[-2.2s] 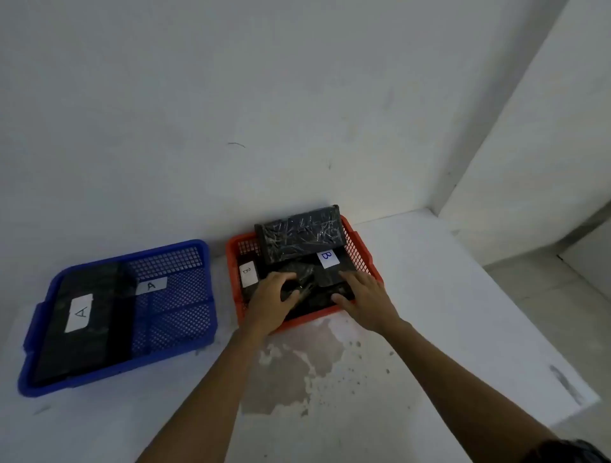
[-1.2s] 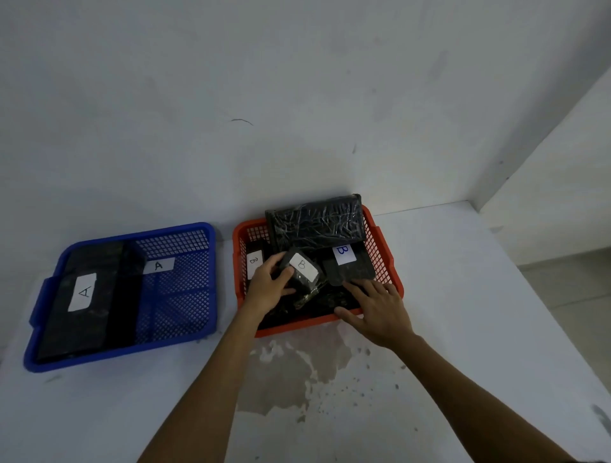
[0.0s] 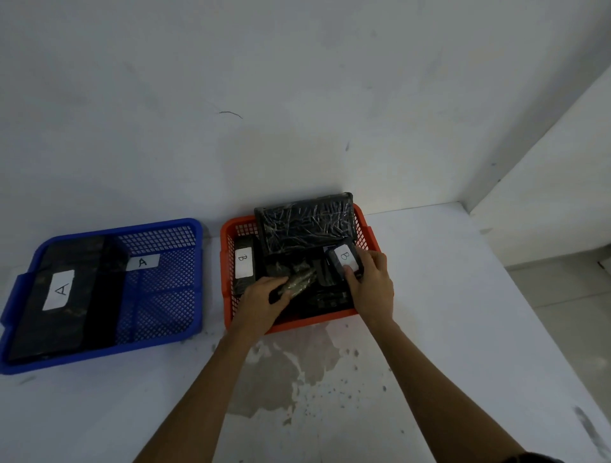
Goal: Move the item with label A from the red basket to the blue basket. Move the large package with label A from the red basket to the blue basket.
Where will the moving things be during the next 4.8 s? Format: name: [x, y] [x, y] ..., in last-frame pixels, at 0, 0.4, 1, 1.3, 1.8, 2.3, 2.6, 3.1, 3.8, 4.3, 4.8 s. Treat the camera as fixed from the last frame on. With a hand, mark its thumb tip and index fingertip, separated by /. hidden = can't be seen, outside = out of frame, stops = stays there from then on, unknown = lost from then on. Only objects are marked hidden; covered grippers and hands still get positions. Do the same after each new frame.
small olive packet labeled A: [297, 284] [296, 277] [213, 271] [164, 292] [180, 307] [178, 310] stops
large black wrapped package labeled A: [305, 223] [305, 223] [305, 223] [305, 223] [305, 223] [305, 223] [303, 222] [305, 219] [290, 236] [292, 247] [263, 271]
left hand: [288, 291]/[287, 275] [274, 266]/[286, 269] [201, 278]/[202, 271] [154, 296]/[152, 299] [175, 306]/[173, 315] [216, 258]/[214, 253] [274, 237]/[254, 209] [266, 210]/[259, 214] [244, 225]/[243, 228] [247, 251]/[236, 218] [221, 268]/[227, 269]
right hand: [345, 265]/[356, 248] [308, 269]/[305, 261] [254, 278]/[262, 260] [230, 306]/[248, 278] [230, 303]/[249, 282] [280, 272]/[297, 253] [331, 237]/[359, 217] [339, 204]/[352, 208] [340, 212]/[336, 218] [337, 232]/[345, 215] [297, 234]/[299, 214]

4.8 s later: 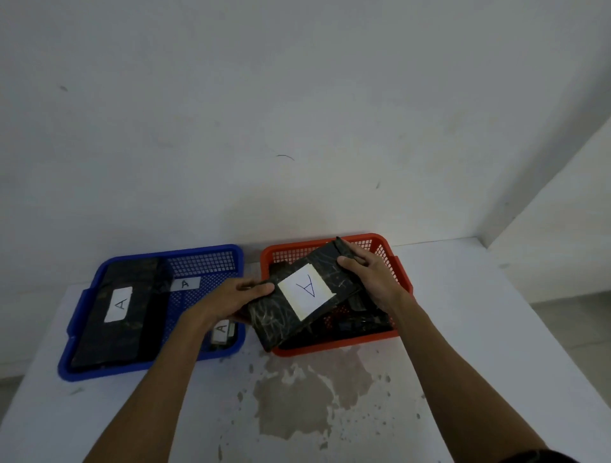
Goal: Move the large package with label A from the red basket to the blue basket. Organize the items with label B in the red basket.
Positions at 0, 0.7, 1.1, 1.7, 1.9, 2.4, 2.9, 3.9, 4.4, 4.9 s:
large black wrapped package labeled A: [305, 292] [193, 285] [194, 291] [192, 313] stops
flat black packet labeled B: [304, 299] [304, 299] [304, 299] [306, 296] [308, 293] [308, 296] [304, 298] [367, 296] [355, 267] [353, 271]
left hand: [274, 286]/[274, 288] [174, 302]/[176, 311] [173, 311]/[170, 320] [189, 320]/[171, 311] [231, 307]/[227, 296] [294, 286]/[293, 291] [292, 295]/[287, 290] [309, 324]/[311, 307] [311, 317]/[309, 306] [309, 291]/[306, 285]
right hand: [338, 259]/[337, 242] [269, 312]/[282, 295] [288, 310]/[296, 294] [305, 308]/[325, 296] [308, 307]/[323, 300] [322, 309]/[317, 288] [319, 294]/[319, 280] [371, 285]/[380, 274] [373, 259]/[375, 255] [325, 314]/[319, 286]

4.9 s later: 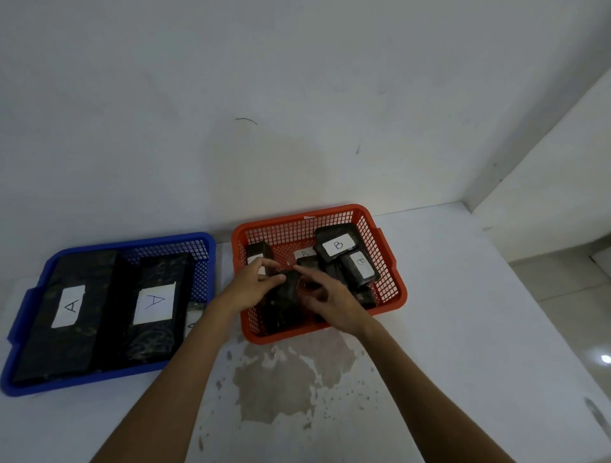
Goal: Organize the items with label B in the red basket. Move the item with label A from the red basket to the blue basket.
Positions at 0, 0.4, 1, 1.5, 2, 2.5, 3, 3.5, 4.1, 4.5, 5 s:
tiny black packet with white label: [285, 285] [295, 273] [355, 252] [355, 247] stops
flat black package labeled A: [283, 318] [283, 318] [283, 318] [283, 318] [283, 318] [277, 299] [302, 275] [302, 276] [216, 285] [185, 283] [189, 269]
left hand: [286, 273]/[283, 266] [286, 266]/[292, 270] [279, 268]/[281, 261] [280, 288]/[263, 255] [261, 286]/[228, 250] [266, 291]/[229, 251] [279, 264]/[272, 257] [289, 271]/[290, 272] [198, 283]/[200, 279] [178, 280]/[170, 280] [202, 272]/[198, 267]
right hand: [303, 296]/[296, 267] [306, 273]/[306, 272] [365, 252]/[373, 250] [329, 266]/[333, 270] [275, 283]/[290, 280] [285, 284]/[293, 295] [319, 274]/[318, 274] [320, 283]/[320, 276] [263, 297]/[267, 278] [251, 308]/[259, 293] [284, 299]/[287, 292]

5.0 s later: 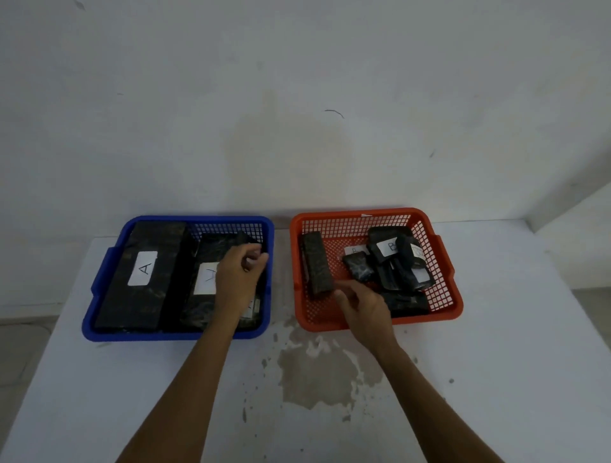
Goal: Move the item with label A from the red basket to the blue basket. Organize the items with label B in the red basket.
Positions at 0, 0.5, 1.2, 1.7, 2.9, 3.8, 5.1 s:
oblong black packet labeled B: [405, 304] [398, 303] [390, 304] [369, 310] [351, 282] [382, 232] [376, 233]
olive wrapped packet labeled A: hidden hidden hidden hidden [384, 304] [387, 304] [383, 291]
left hand: [265, 255]/[260, 249] [379, 292]/[371, 292] [371, 286]/[372, 289] [349, 292]/[344, 312] [335, 279]/[324, 276] [368, 242]/[354, 239] [368, 283]/[375, 277]
right hand: [338, 292]/[340, 285] [408, 301]/[417, 290] [405, 290]/[413, 280] [386, 296]/[386, 291] [397, 302]/[393, 306] [400, 304]/[396, 307] [411, 279]/[398, 286]

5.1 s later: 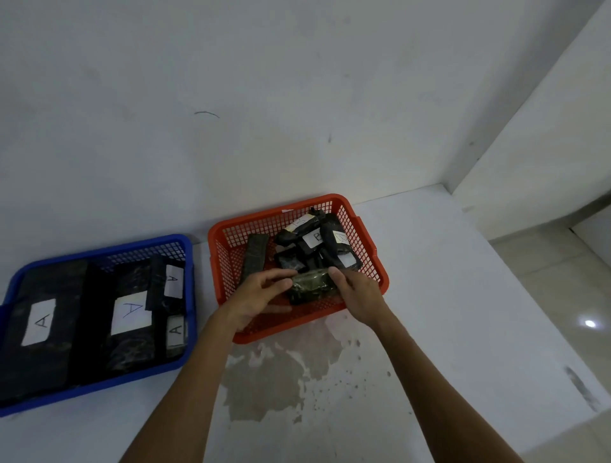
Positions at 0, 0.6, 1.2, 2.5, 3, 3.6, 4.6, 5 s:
olive wrapped packet labeled A: [311, 284] [289, 288] [160, 323] [174, 329] stops
tiny black packet labeled A: [291, 261] [291, 261] [291, 261] [305, 280] [280, 285] [162, 304] [134, 324] [134, 324]
left hand: [292, 281]/[299, 273] [279, 287]/[278, 284] [157, 336]/[147, 333] [300, 279]/[298, 275] [267, 277]/[276, 283] [148, 313]/[143, 304] [271, 284]/[243, 255] [258, 275]/[262, 271]
right hand: [332, 267]/[326, 275] [313, 276]/[306, 272] [293, 290]/[290, 283] [317, 295]/[315, 267] [293, 283]/[287, 280] [265, 300]/[262, 299] [323, 281]/[342, 257] [325, 279]/[340, 263]

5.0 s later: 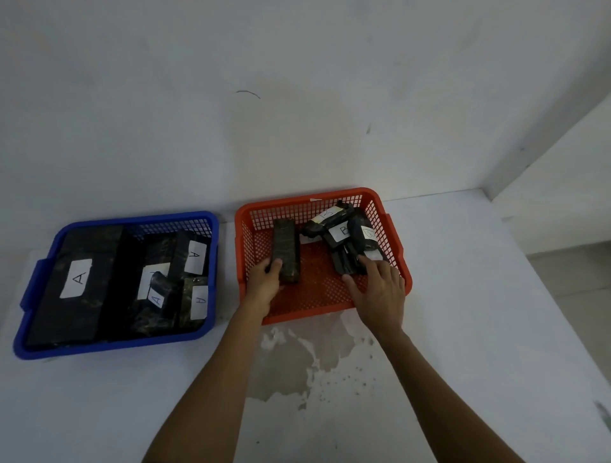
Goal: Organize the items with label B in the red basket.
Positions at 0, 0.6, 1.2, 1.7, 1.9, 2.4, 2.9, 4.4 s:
small black packet labeled B: [373, 256] [373, 256] [373, 256] [373, 256] [373, 256] [373, 256] [373, 256] [360, 255]
tiny black packet with white label: [363, 233] [363, 233] [363, 233] [363, 233] [363, 233] [362, 232] [326, 250] [318, 252]
long narrow black box labeled B: [285, 250] [290, 246] [283, 251] [292, 247] [295, 241] stops
oblong black packet labeled B: [326, 218] [326, 218] [326, 218] [326, 218] [326, 218] [330, 215] [263, 226] [261, 265]
left hand: [279, 260]/[283, 257] [282, 258]/[288, 261] [287, 261]/[276, 249] [291, 256]/[277, 246] [310, 240]/[302, 228] [328, 222]/[313, 223] [263, 244]/[243, 233] [310, 264]/[310, 250]
right hand: [346, 273]/[362, 260] [347, 275]/[360, 261] [348, 276]/[360, 262] [349, 277]/[360, 262] [359, 265]/[373, 251] [359, 237]/[375, 235] [320, 257]/[333, 246] [352, 268]/[367, 249]

